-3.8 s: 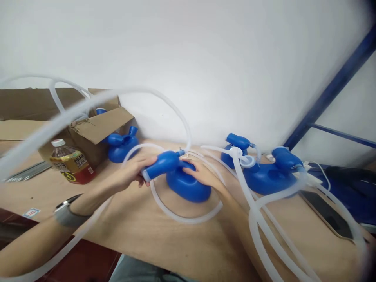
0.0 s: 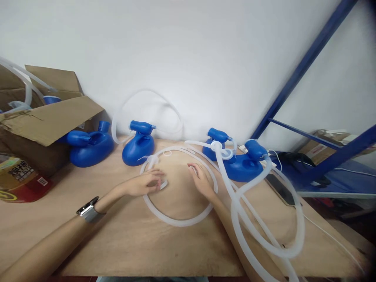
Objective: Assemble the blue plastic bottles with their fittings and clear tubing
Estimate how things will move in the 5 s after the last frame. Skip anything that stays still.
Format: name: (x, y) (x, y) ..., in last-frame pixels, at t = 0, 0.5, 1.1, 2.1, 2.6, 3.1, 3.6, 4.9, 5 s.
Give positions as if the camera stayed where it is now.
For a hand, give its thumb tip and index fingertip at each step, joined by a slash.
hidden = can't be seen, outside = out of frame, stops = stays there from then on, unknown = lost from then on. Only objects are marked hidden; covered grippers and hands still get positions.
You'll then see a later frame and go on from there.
blue plastic bottle: (92, 150) (92, 150) (94, 148) (95, 163) (107, 168) (181, 176) (187, 178) (177, 177) (177, 178)
blue funnel fitting: (78, 138) (78, 138) (78, 134) (64, 147) (64, 131) (164, 147) (170, 149) (173, 145) (173, 144)
clear round lid: (163, 184) (145, 172) (116, 180) stops
small white ring: (193, 168) (178, 179) (179, 177) (186, 176) (191, 171) (215, 169) (220, 169) (212, 170) (212, 170)
left hand: (159, 188)/(158, 188) (152, 176)/(151, 166) (89, 145)/(85, 131) (103, 151)/(101, 150) (104, 148)/(115, 134) (180, 162)/(190, 160) (185, 165)/(192, 166) (178, 154)/(173, 136) (180, 153)/(174, 135)
right hand: (190, 167)/(187, 166) (177, 180)/(174, 180) (182, 179)/(180, 180) (189, 175)/(184, 173) (196, 163)/(190, 160) (208, 168)/(204, 164) (203, 174)/(205, 160) (201, 167)/(204, 152) (201, 166)/(204, 152)

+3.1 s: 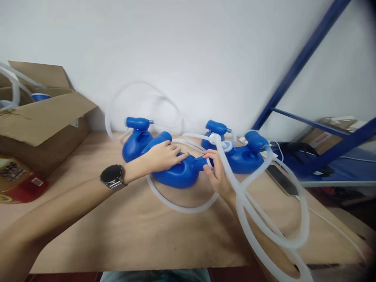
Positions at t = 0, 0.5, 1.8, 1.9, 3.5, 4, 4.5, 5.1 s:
blue plastic bottle: (176, 171) (183, 172) (172, 173) (172, 173) (159, 158) stops
blue funnel fitting: (159, 142) (168, 144) (168, 139) (168, 138) (128, 239) (193, 211) (145, 144) (155, 148)
large white ring: hidden hidden hidden hidden (168, 150) (163, 157) (170, 138) (184, 145)
left hand: (176, 156)/(186, 154) (183, 159)/(189, 160) (174, 148)/(169, 130) (176, 147)/(169, 129) (88, 271)/(101, 216) (148, 263)/(170, 205) (150, 161)/(156, 127) (161, 165)/(171, 141)
right hand: (205, 161)/(201, 157) (200, 167)/(202, 153) (199, 160)/(201, 145) (199, 160)/(201, 145) (158, 157)/(158, 149) (159, 159)/(162, 157) (167, 151)/(171, 138) (159, 158)/(165, 128)

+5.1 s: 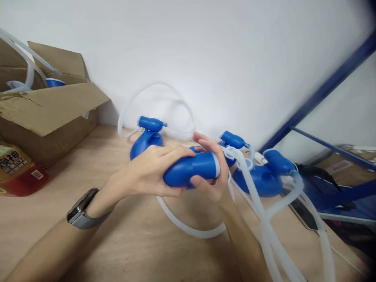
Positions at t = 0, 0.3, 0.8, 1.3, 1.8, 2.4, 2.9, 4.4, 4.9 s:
blue funnel fitting: hidden hidden (172, 170) (138, 187) (198, 166) hidden hidden hidden hidden
clear round lid: (112, 184) (112, 184) (112, 184) (112, 184) (121, 182) (201, 158) (201, 171) (180, 154) (182, 152)
large white ring: (216, 165) (217, 168) (193, 156) (159, 161) (190, 136) (183, 155) hidden hidden hidden
left hand: (182, 183)/(198, 156) (186, 189)/(195, 159) (172, 170)/(183, 147) (153, 191)/(147, 163) (128, 183)/(131, 171) (201, 164)/(193, 147) (204, 195)/(223, 149) (195, 164)/(193, 156) (192, 159)/(191, 159)
right hand: (187, 178)/(198, 142) (183, 181)/(202, 135) (180, 153)/(190, 134) (149, 179)/(159, 155) (190, 150)/(193, 137) (196, 163)/(190, 146) (198, 177)/(196, 171) (198, 148)/(185, 149) (194, 154)/(184, 139)

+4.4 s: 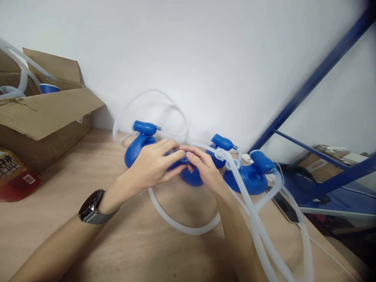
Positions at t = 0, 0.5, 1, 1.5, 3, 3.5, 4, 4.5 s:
blue plastic bottle: (193, 175) (193, 175) (193, 175) (193, 175) (179, 164) (175, 171) (173, 171) (170, 170)
blue funnel fitting: (178, 161) (179, 162) (160, 167) hidden (128, 173) stops
clear round lid: (170, 154) (172, 151) (164, 152) hidden (132, 165) stops
small white ring: (213, 175) (213, 175) (213, 175) (213, 175) (206, 163) (198, 172) (198, 171) (184, 160)
clear hose with white cap: (189, 230) (189, 230) (189, 230) (186, 228) (198, 238) (201, 232) (187, 237) (186, 239)
left hand: (185, 163)/(184, 156) (183, 158)/(182, 159) (168, 157)/(172, 148) unknown
right hand: (187, 149)/(177, 151) (184, 155)/(176, 141) (177, 151)/(168, 147) (159, 177)/(159, 158) (192, 208)/(182, 195) (195, 158)/(199, 139) (173, 116)/(167, 126) (204, 165)/(184, 175)

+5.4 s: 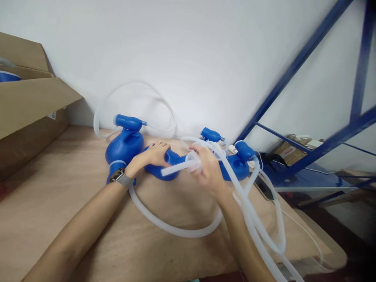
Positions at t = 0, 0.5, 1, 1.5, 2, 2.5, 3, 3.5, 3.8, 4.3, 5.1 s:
blue plastic bottle: (163, 165) (164, 165) (163, 166) (163, 166) (162, 169) (161, 175) (160, 176) (161, 177) (160, 178) (160, 177) (164, 183)
clear hose with white cap: (182, 233) (184, 225) (184, 226) (185, 231) (182, 231) (179, 235) (179, 228) (178, 234) (176, 225) (178, 225) (177, 235)
left hand: (174, 169)/(171, 152) (174, 172)/(171, 153) (174, 172)/(171, 152) (174, 172)/(170, 153) (176, 176)/(170, 155) (179, 176)/(172, 162) (182, 177)/(173, 164) (182, 178)/(173, 164) (181, 177)/(172, 165) (180, 175)/(185, 150) (193, 176)/(204, 159)
right hand: (187, 164)/(185, 149) (197, 161)/(202, 149) (196, 165)/(200, 156) (194, 165)/(198, 149) (182, 167)/(193, 148) (180, 157)/(184, 146) (182, 160)/(189, 149) (188, 175)/(197, 157) (189, 169)/(193, 156) (201, 161)/(192, 155) (202, 161)/(192, 154)

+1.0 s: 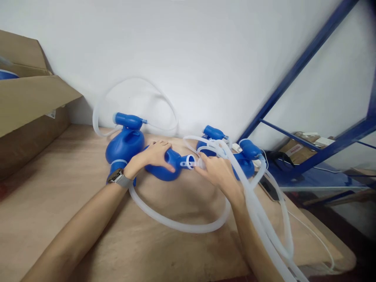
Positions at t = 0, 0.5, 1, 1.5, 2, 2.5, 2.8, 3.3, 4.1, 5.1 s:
blue plastic bottle: (164, 165) (164, 165) (163, 169) (162, 174) (161, 175) (161, 177) (161, 178) (161, 177) (165, 184) (168, 179)
clear hose with white cap: (185, 228) (186, 234) (183, 234) (180, 238) (180, 232) (179, 236) (177, 227) (180, 227) (179, 237) (179, 238)
left hand: (176, 171)/(172, 151) (175, 172)/(172, 152) (177, 176)/(171, 154) (180, 176)/(174, 161) (183, 177)/(175, 164) (183, 178)/(174, 163) (182, 177)/(173, 164) (181, 175)/(187, 150) (195, 176)/(206, 158) (195, 179)/(206, 160)
right hand: (198, 165)/(202, 156) (196, 165)/(200, 149) (183, 167)/(195, 147) (181, 156)/(185, 145) (183, 159)/(191, 148) (189, 175)/(199, 156) (190, 169)/(195, 156) (203, 161)/(194, 154) (204, 161)/(194, 153) (210, 165)/(199, 160)

